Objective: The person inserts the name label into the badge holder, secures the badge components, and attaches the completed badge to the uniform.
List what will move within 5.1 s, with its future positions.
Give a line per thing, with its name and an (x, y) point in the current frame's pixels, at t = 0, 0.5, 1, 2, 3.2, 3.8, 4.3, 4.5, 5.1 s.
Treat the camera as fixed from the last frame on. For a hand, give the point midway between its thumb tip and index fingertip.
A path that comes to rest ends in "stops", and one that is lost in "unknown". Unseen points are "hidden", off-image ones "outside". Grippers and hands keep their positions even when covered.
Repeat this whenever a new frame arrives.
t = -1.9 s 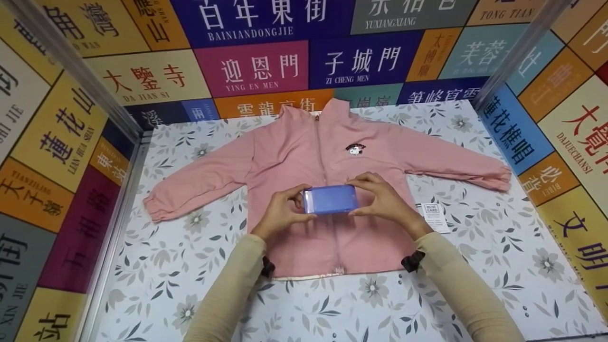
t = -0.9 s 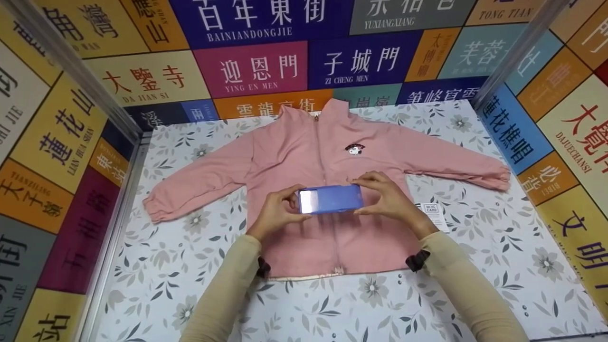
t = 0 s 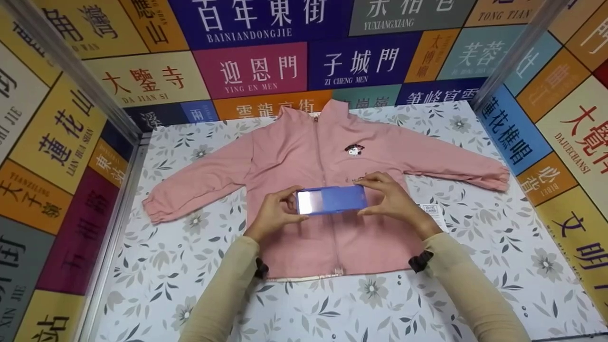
solid blue badge back cover: (344, 198) (347, 198) (355, 195) (357, 200) stops
right hand: (363, 194) (366, 194) (375, 191) (374, 195) (374, 196) (375, 196) (388, 190) (403, 187) (436, 194)

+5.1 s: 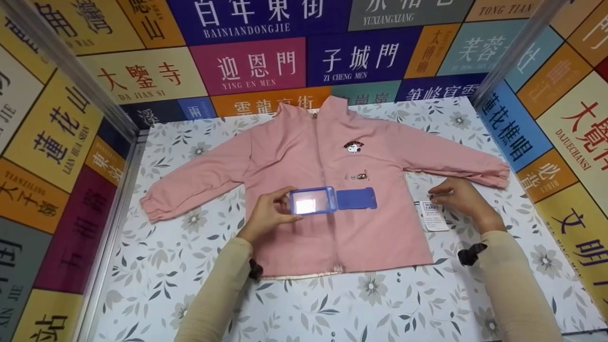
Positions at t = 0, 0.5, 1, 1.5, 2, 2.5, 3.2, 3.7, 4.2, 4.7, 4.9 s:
white printed name label: (433, 216) (433, 216) (433, 216) (434, 215) (434, 216) (434, 215) (436, 206) (436, 194) (426, 180) (400, 186) (391, 186)
right hand: (436, 191) (438, 197) (440, 198) (442, 199) (443, 199) (441, 198) (451, 188) (453, 178) (441, 175) (415, 179) (406, 181)

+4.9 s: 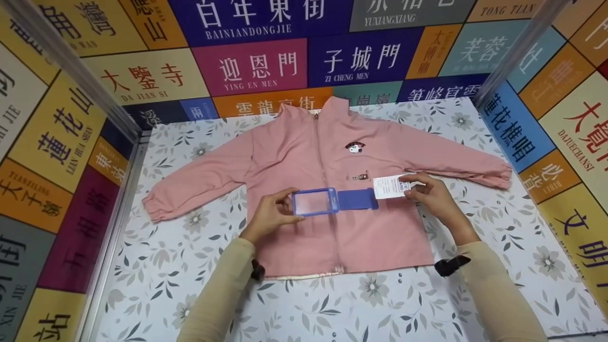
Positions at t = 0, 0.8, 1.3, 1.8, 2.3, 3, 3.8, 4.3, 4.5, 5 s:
white printed name label: (391, 186) (358, 195) (352, 197) (350, 197) (349, 197) (345, 198) (339, 199) stops
left hand: (308, 200) (312, 200) (314, 200) (314, 200) (313, 201) (314, 201) (316, 201) stops
right hand: (407, 182) (375, 189) (369, 190) (367, 189) (365, 189) (362, 192) (355, 194) stops

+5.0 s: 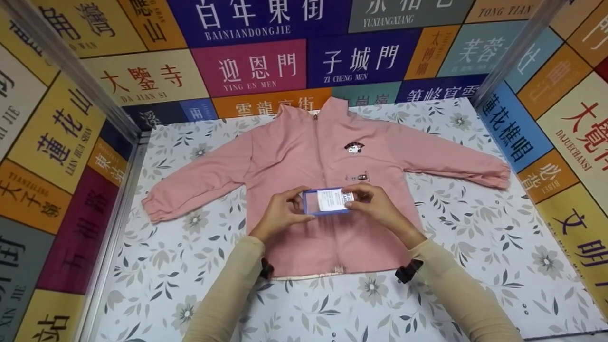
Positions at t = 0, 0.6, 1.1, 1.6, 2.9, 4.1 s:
right hand: (350, 194) (348, 194) (348, 194) (345, 195) (348, 188) (374, 187)

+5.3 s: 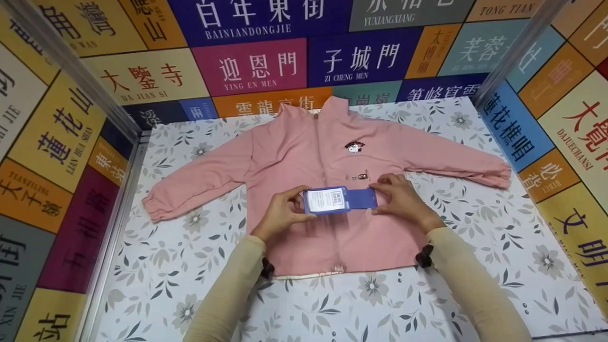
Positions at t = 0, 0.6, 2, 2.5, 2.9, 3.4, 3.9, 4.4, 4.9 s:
solid blue badge back cover: (359, 199) (359, 199) (362, 180) (357, 190) (356, 195) stops
right hand: (376, 194) (376, 195) (382, 178) (378, 186) (378, 192) stops

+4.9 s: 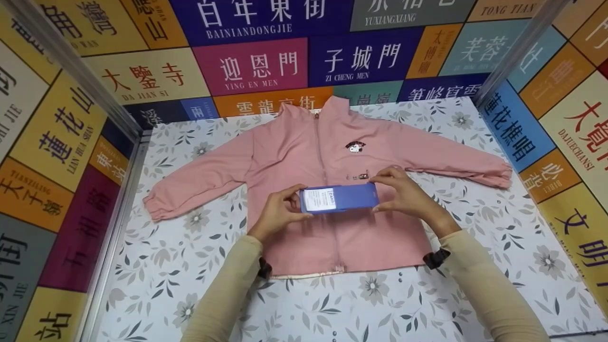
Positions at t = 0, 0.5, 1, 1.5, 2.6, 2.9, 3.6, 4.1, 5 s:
solid blue badge back cover: (355, 196) (357, 196) (356, 196) (350, 197) (354, 196) (351, 197) (341, 198) (336, 198) (333, 197)
right hand: (377, 191) (378, 191) (377, 191) (373, 191) (376, 191) (372, 191) (362, 193) (357, 194) (353, 194)

